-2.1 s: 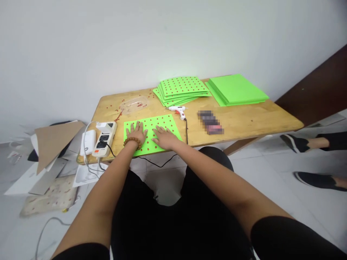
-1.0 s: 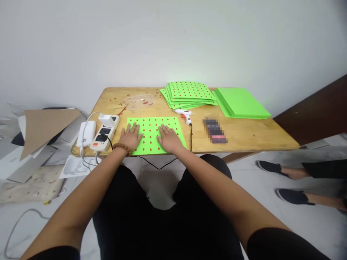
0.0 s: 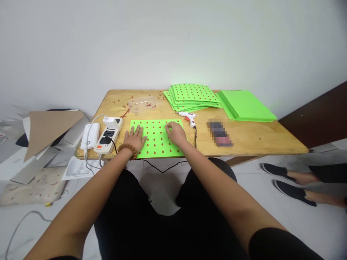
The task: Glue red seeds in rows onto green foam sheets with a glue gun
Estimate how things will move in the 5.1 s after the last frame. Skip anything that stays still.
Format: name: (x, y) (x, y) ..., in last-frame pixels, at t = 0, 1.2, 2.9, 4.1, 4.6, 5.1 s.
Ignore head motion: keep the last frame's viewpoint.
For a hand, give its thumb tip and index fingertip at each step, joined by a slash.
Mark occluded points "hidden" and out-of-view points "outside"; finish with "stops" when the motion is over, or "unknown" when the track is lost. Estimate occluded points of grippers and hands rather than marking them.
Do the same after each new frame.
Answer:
green foam sheet with red seeds: (157, 137) (157, 137) (166, 169) (192, 91) stops
right hand: (164, 130)/(165, 127) (164, 131)/(162, 132) (213, 147)/(209, 140) (214, 107)/(211, 95) (214, 164)/(213, 165) (239, 120)/(239, 115)

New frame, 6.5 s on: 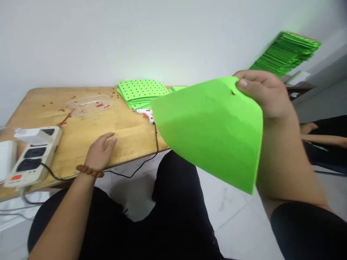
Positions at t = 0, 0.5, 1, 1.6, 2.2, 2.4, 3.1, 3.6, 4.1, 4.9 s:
plain green foam sheet: (214, 130) (131, 158) (120, 142) (124, 145) (124, 140) stops
white hot glue gun: (146, 113) (146, 113) (146, 113) (146, 113) (146, 113) (146, 113) (146, 113) (150, 114) (128, 105) (110, 120)
right hand: (234, 84)/(227, 91) (171, 141)/(165, 144) (166, 151)/(157, 149) (158, 156)/(152, 154) (159, 154)/(158, 144) (167, 145)/(166, 142) (161, 137)/(160, 135) (155, 120)/(156, 121) (143, 112)/(143, 114) (120, 124)/(121, 125)

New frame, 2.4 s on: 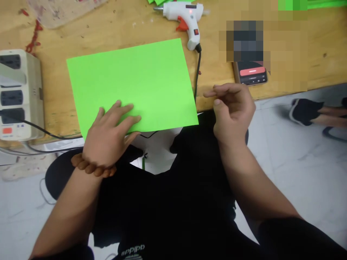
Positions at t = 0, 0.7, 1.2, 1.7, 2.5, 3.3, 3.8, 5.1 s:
white hot glue gun: (184, 15) (184, 15) (186, 10) outside (91, 29) (99, 35) (77, 11) (99, 37)
left hand: (138, 132)/(139, 122) (138, 134)/(139, 119) (141, 131)/(141, 113) (152, 124)/(155, 106) (152, 121)/(153, 103) (152, 121)/(153, 105) (138, 114)/(139, 96) (135, 119)/(137, 100)
right hand: (215, 101)/(214, 95) (202, 80)/(201, 76) (195, 38)/(198, 40) outside (120, 45)/(122, 47) (122, 49)/(122, 48) (106, 37)/(114, 37) (117, 57)/(120, 46)

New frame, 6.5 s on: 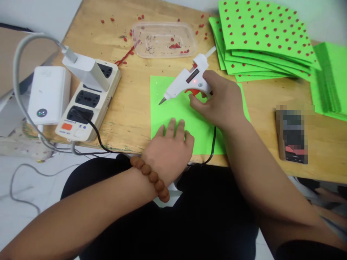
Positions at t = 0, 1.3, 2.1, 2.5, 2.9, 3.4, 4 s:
white hot glue gun: (189, 79) (186, 86) (199, 100) (193, 109) (203, 106) (192, 118) (212, 103)
left hand: (183, 149)/(185, 134) (182, 149)/(186, 142) (190, 163)/(193, 149) (191, 164)/(196, 151) (195, 165)/(199, 150) (196, 167)/(196, 152) (188, 169)/(194, 151)
right hand: (188, 97)/(193, 87) (187, 104)/(188, 96) (193, 119)/(197, 103) (193, 125)/(189, 108) (192, 126)/(195, 108) (197, 132)/(187, 119) (202, 127)/(211, 116)

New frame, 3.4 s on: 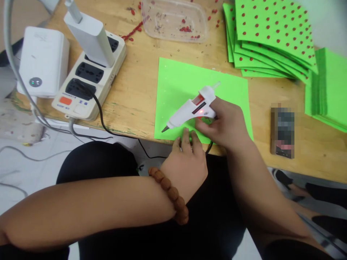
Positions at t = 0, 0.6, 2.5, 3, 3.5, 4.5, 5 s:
white hot glue gun: (195, 108) (216, 94) (246, 85) stops
left hand: (196, 154)/(196, 141) (188, 156)/(194, 140) unknown
right hand: (199, 121)/(191, 107) (205, 116)/(214, 106) (198, 107)/(196, 88) (198, 102)/(196, 87) (198, 104)/(197, 88) (194, 108)/(197, 93) (196, 106)/(197, 92)

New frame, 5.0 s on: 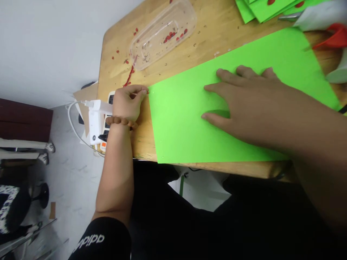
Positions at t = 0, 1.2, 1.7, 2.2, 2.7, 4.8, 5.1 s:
right hand: (203, 113)/(207, 91) (203, 113)/(208, 92) (204, 113)/(206, 93) (203, 113)/(208, 92) (204, 113)/(203, 94) (201, 110)/(200, 93) (199, 112)/(198, 92)

